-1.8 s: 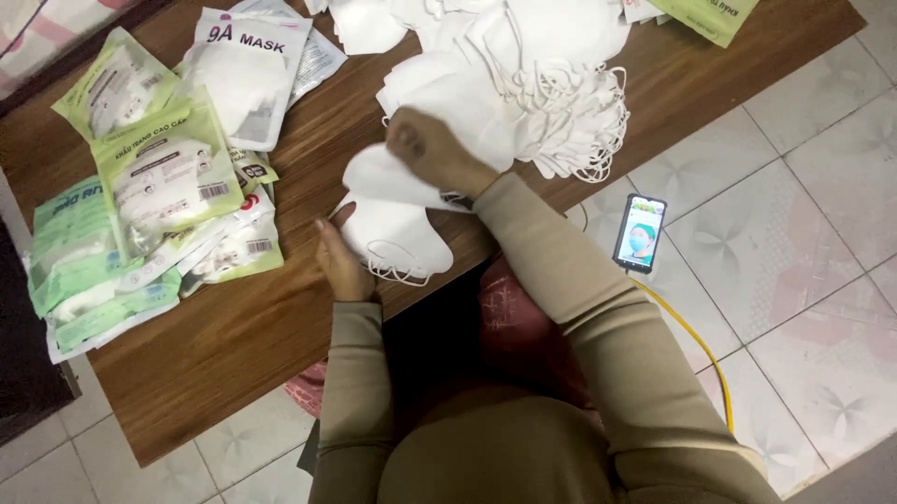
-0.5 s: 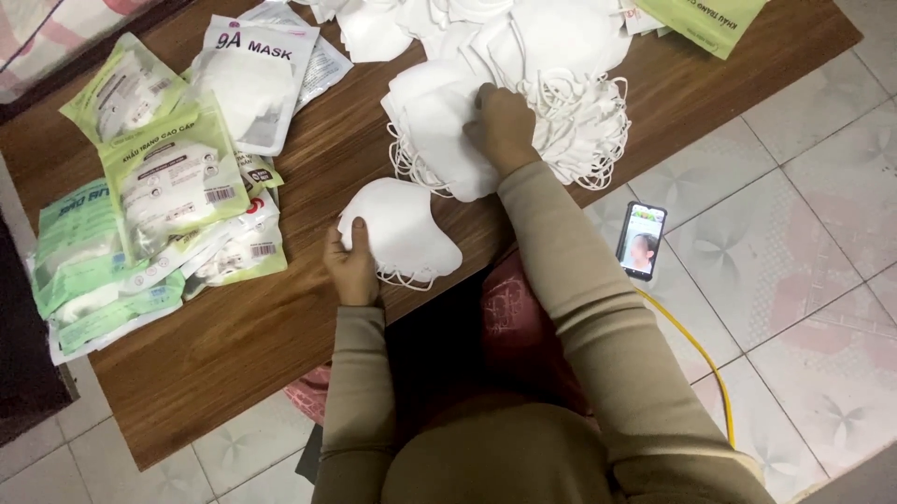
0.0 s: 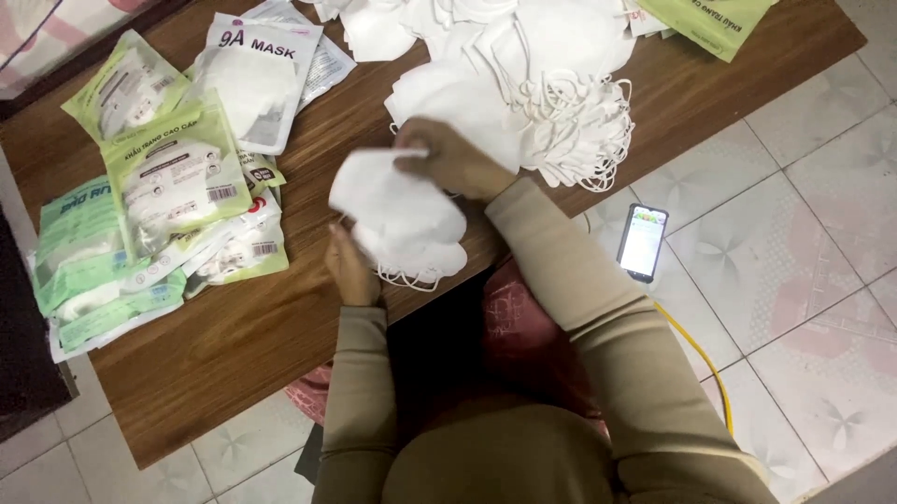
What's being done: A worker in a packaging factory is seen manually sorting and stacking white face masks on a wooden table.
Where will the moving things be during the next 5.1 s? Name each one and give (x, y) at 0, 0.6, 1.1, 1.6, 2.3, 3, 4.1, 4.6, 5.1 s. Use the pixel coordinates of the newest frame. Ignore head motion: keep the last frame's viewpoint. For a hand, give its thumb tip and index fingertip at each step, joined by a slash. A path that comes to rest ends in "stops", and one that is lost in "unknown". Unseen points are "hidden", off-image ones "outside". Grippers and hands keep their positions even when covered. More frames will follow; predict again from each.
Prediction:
stack of white face masks: (409, 249) (400, 233) (409, 232) (395, 236) (411, 232) (412, 233) stops
white face mask: (395, 200) (397, 228) hidden hidden hidden hidden hidden hidden hidden
white face mask: (446, 105) (433, 122) (419, 121) (392, 217) hidden hidden hidden hidden hidden
white face mask: hidden hidden hidden (455, 122) (449, 118) (433, 166) (412, 232) hidden hidden
white face mask: hidden hidden hidden hidden hidden hidden (454, 115) (433, 160) (400, 180)
left hand: (330, 218)/(368, 222) (360, 216)/(318, 203) (365, 216)/(359, 209) (354, 218)/(350, 213) (365, 221)/(362, 210) (366, 220)/(364, 210) (368, 209)/(377, 216) (364, 215)/(368, 214) (365, 212)/(364, 212)
right hand: (396, 165)/(398, 153) (449, 159)/(449, 121) (425, 143)/(415, 137) (375, 227)/(379, 222) (438, 147)/(432, 143) (451, 147)/(456, 114) (386, 180)/(386, 165) (434, 157)/(439, 136) (394, 189)/(391, 158)

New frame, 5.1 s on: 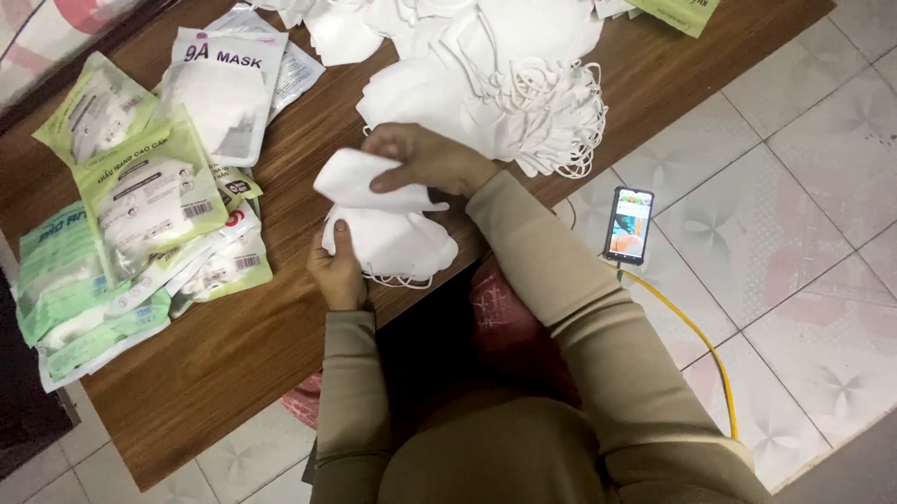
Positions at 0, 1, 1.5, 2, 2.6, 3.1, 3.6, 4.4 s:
stack of white face masks: (392, 241) (387, 233) (397, 237) (390, 233) (385, 223) (395, 227) (387, 233) (390, 215)
white face mask: (371, 182) (386, 227) hidden hidden hidden hidden hidden hidden
white face mask: (418, 101) (405, 117) (376, 136) (388, 226) hidden hidden hidden hidden
white face mask: hidden hidden hidden (420, 104) (405, 108) (368, 115) (382, 219) hidden
left hand: (342, 216)/(342, 216) (341, 224)/(341, 217) (346, 224)/(347, 215) (342, 217)/(348, 217) (333, 217)/(337, 210) (342, 220)/(341, 208) (328, 218)/(347, 219) (340, 204)/(339, 197)
right hand: (367, 191)/(362, 160) (433, 134)/(445, 107) (392, 125)/(393, 118) (382, 171)/(377, 150) (439, 124)/(426, 119) (413, 127)/(406, 125) (402, 206)/(405, 208) (444, 84)/(444, 74)

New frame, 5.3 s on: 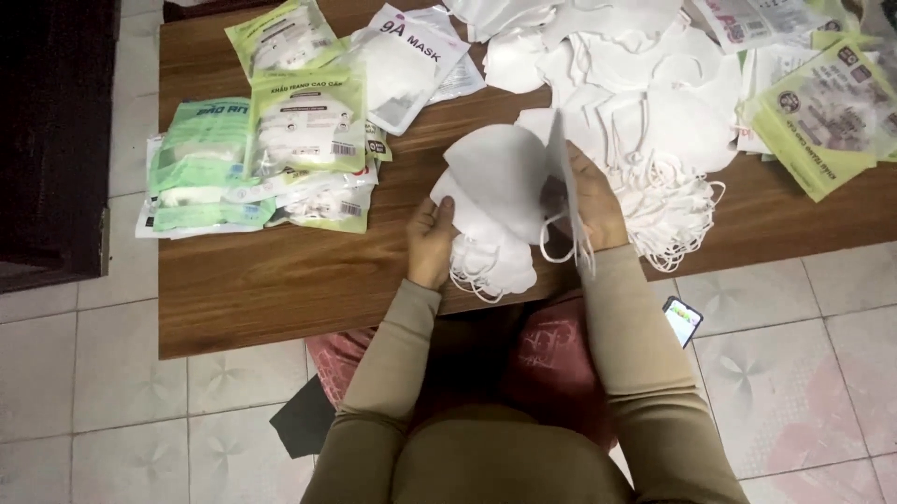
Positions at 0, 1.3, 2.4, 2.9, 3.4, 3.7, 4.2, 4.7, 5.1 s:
white face mask: (507, 179) (464, 209) hidden hidden hidden hidden hidden hidden hidden
white face mask: hidden (544, 156) (476, 206) (460, 213) (462, 213) (464, 211) (469, 210) hidden hidden
white face mask: hidden hidden (568, 154) (540, 162) (545, 160) (539, 159) (550, 153) (485, 195) (478, 205)
white face mask: hidden hidden hidden hidden hidden hidden hidden (560, 139) (547, 157)
left hand: (447, 198)/(452, 192) (424, 201)/(429, 192) (445, 203)/(442, 185) (433, 211)/(393, 179) (438, 214)/(439, 202) (439, 215)/(440, 202) (444, 212)/(443, 199) (431, 201)/(435, 195) (444, 211)/(400, 178)
right hand: (549, 166)/(548, 160) (566, 140)/(572, 131) (501, 174)/(503, 178) (557, 164)/(581, 153) (585, 144)/(586, 151) (565, 165)/(583, 154) (586, 143)/(589, 144) (513, 170)/(513, 164) (566, 149)/(585, 134)

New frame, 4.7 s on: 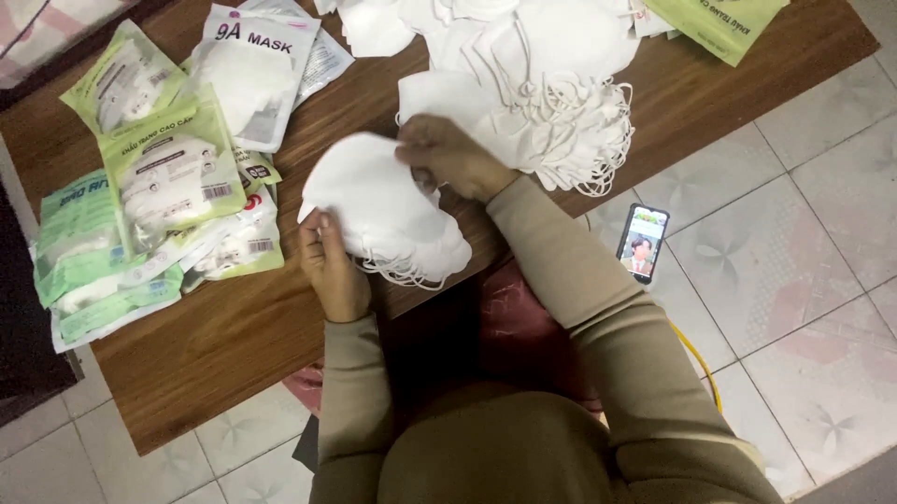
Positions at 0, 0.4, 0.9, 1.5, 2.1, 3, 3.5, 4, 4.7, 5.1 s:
stack of white face masks: (395, 235) (388, 228) (388, 229) (402, 236) (393, 229) (386, 234) (374, 228) (374, 229) (388, 228) (385, 234)
white face mask: (371, 196) (367, 210) (370, 219) hidden hidden hidden hidden hidden hidden hidden
white face mask: (437, 101) (437, 121) (443, 108) (379, 185) (371, 189) (364, 204) hidden hidden hidden hidden
white face mask: hidden hidden hidden (426, 103) (426, 103) (426, 103) (432, 126) (430, 119) (371, 202) (393, 151)
left hand: (322, 220)/(326, 211) (342, 224)/(280, 207) (347, 225)/(294, 205) (343, 215)/(292, 199) (333, 218)/(282, 206) (297, 224)/(264, 211) (316, 224)/(291, 211) (320, 227)/(311, 216) (304, 205)/(339, 185) (315, 209)/(335, 203)
right hand: (400, 152)/(401, 144) (457, 104)/(472, 80) (472, 72)/(472, 68) (406, 142)/(402, 135) (401, 145)/(398, 143) (398, 149)/(394, 146) (451, 130)/(474, 94) (452, 94)/(453, 72) (395, 157)/(397, 153) (421, 119)/(421, 110)

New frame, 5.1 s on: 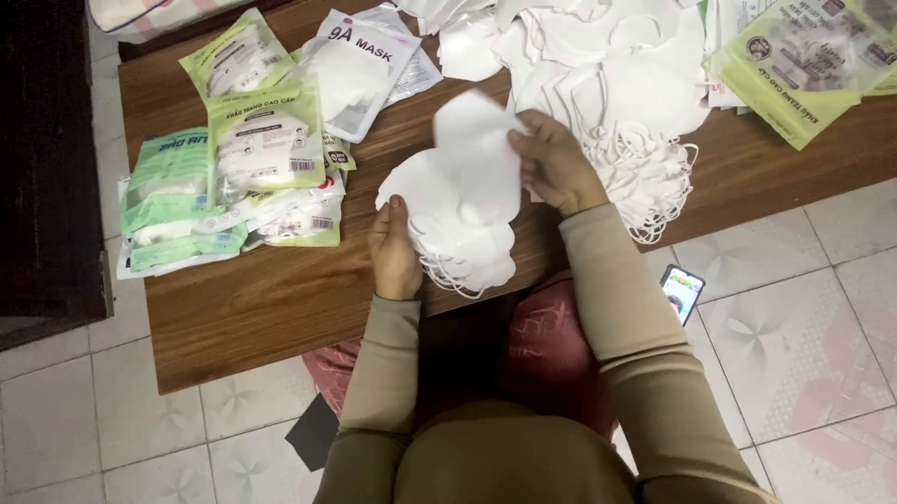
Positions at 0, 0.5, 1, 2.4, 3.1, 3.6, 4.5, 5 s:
stack of white face masks: (448, 231) (445, 224) (357, 226) (433, 225) (393, 224) (403, 224) (413, 220) (415, 214)
white face mask: (478, 157) (434, 194) hidden hidden hidden hidden hidden hidden
left hand: (393, 194)/(411, 193) (406, 197)/(406, 189) (334, 217)/(338, 201) (409, 209)/(404, 204) (386, 254)/(389, 217) (418, 234)/(368, 211) (448, 237)/(400, 200) (440, 234)/(376, 201)
right hand: (507, 135)/(508, 127) (467, 166)/(470, 131) (449, 237)/(460, 175) (438, 196)/(444, 204) (419, 218)/(416, 200) (430, 228)/(414, 184) (452, 248)/(433, 175) (443, 240)/(434, 175)

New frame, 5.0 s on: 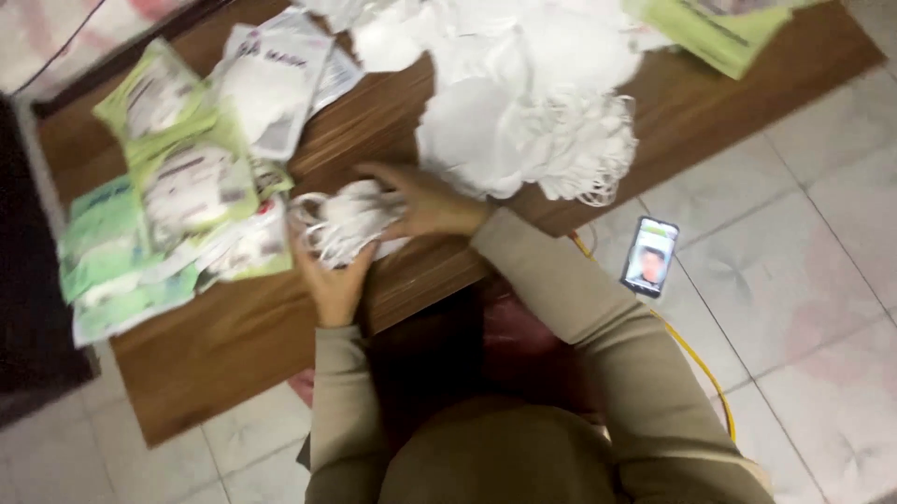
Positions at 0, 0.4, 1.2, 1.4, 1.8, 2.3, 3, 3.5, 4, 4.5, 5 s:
stack of white face masks: (348, 224) (359, 200) (362, 203) (369, 205) (373, 214) (359, 221) (346, 233) (340, 233) (328, 230) (330, 218) (319, 228)
white face mask: hidden hidden hidden hidden (396, 187) (391, 164) (376, 167) (381, 165) (343, 254) hidden hidden
left hand: (381, 238)/(306, 218) (375, 236)/(353, 220) (398, 231)/(326, 193) (386, 225)/(333, 202) (367, 227)/(356, 217) (359, 240)/(351, 230) (341, 241)/(326, 236) (330, 243)/(317, 236) (315, 243)/(314, 233) (347, 248)/(318, 231) (366, 244)/(322, 234)
right hand: (382, 246)/(358, 181) (375, 222)/(364, 191) (396, 241)/(382, 183) (397, 220)/(390, 179) (400, 160)/(397, 149) (436, 104)/(431, 101) (419, 107)/(412, 102) (414, 204)/(403, 187) (355, 254)/(341, 236) (357, 251)/(369, 199) (365, 239)/(348, 188)

